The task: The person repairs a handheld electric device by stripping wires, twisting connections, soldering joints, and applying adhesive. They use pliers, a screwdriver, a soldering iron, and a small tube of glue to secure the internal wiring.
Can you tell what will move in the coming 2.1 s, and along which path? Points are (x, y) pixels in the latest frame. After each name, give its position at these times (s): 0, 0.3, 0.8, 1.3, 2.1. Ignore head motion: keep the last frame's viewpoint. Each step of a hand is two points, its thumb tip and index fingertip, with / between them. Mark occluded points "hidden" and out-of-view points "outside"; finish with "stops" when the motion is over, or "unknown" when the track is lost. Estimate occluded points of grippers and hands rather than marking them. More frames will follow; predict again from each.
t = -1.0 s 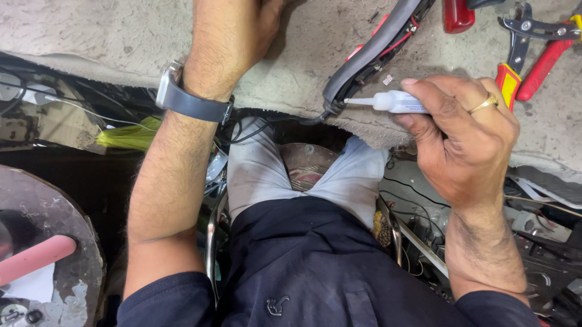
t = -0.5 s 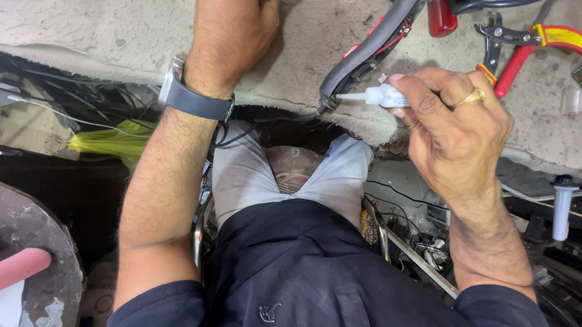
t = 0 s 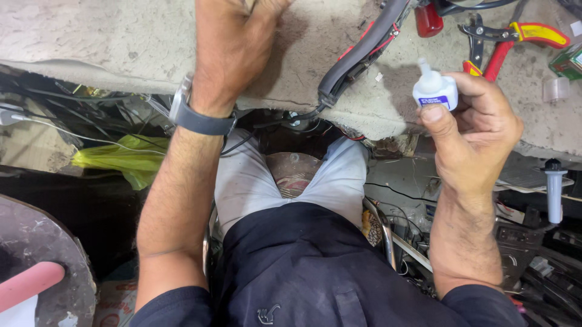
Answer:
white glue bottle with blue label: (434, 89) (384, 91) (365, 92) (354, 107) (216, 85)
small translucent glue cap: hidden (321, 33) (321, 67) (322, 90) outside
right hand: (418, 106)/(435, 81) (377, 107)/(402, 79) (356, 110)/(379, 81) (350, 121)/(360, 90) (257, 109)/(257, 77)

